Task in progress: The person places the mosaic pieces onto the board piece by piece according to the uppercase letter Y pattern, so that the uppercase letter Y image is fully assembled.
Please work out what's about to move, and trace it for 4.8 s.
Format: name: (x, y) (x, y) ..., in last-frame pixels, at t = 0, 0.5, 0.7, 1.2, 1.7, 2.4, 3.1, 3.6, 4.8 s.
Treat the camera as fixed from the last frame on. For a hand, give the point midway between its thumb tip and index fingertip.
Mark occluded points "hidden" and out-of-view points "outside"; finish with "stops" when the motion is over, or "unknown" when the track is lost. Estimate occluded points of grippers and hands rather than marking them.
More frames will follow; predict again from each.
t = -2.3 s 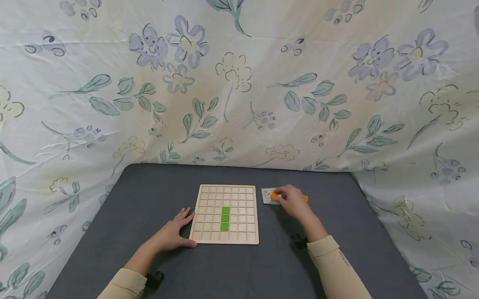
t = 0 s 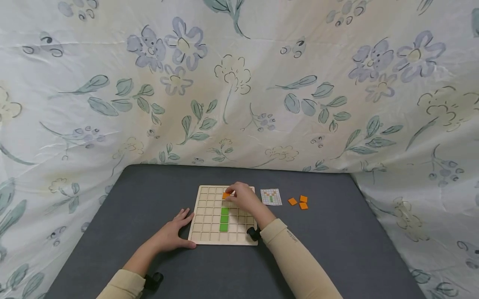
orange square mosaic tile: (226, 196) (217, 195) (214, 196) (209, 200) stops
right hand: (226, 197) (217, 196) (214, 197) (208, 201) (207, 201) (214, 192) (226, 190) (237, 194) (284, 196)

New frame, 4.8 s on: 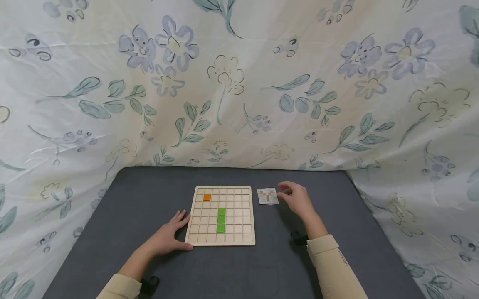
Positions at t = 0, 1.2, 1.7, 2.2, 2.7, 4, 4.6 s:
orange square mosaic tile: (299, 197) (299, 197) (300, 197) (297, 192) (283, 191) (246, 199) (231, 199)
right hand: (280, 190) (306, 198) (303, 199) (300, 195) (287, 193) (248, 200) (232, 200)

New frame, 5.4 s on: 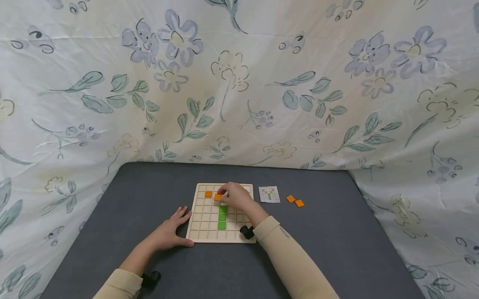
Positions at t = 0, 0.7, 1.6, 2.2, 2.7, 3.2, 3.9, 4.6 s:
right hand: (219, 198) (218, 205) (219, 193) (231, 187) (249, 184) (265, 182) (287, 182) (300, 197)

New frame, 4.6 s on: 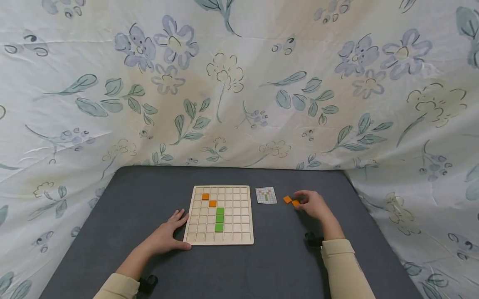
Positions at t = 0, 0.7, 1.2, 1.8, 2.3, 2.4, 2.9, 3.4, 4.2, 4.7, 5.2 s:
orange square mosaic tile: (296, 203) (295, 204) (287, 197) (271, 192) (258, 191) (256, 192) (244, 193) (234, 197) (229, 203) stops
right hand: (297, 202) (297, 207) (289, 199) (272, 194) (259, 194) (257, 194) (245, 195) (234, 198) (229, 205) (228, 200) (242, 195)

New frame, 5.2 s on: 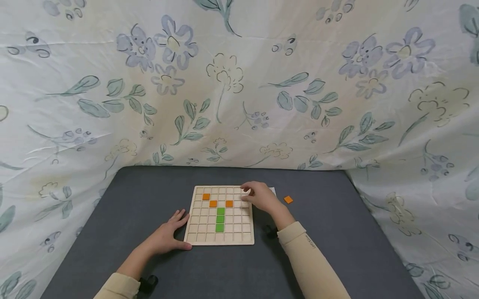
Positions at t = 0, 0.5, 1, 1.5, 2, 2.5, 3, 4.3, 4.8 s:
orange square mosaic tile: (288, 199) (288, 199) (288, 199) (288, 199) (288, 203) (280, 198) (266, 197) (238, 199) (236, 200)
right hand: (243, 194) (260, 190) (282, 191) (289, 200) (289, 203) (281, 199) (266, 198) (239, 199) (236, 200)

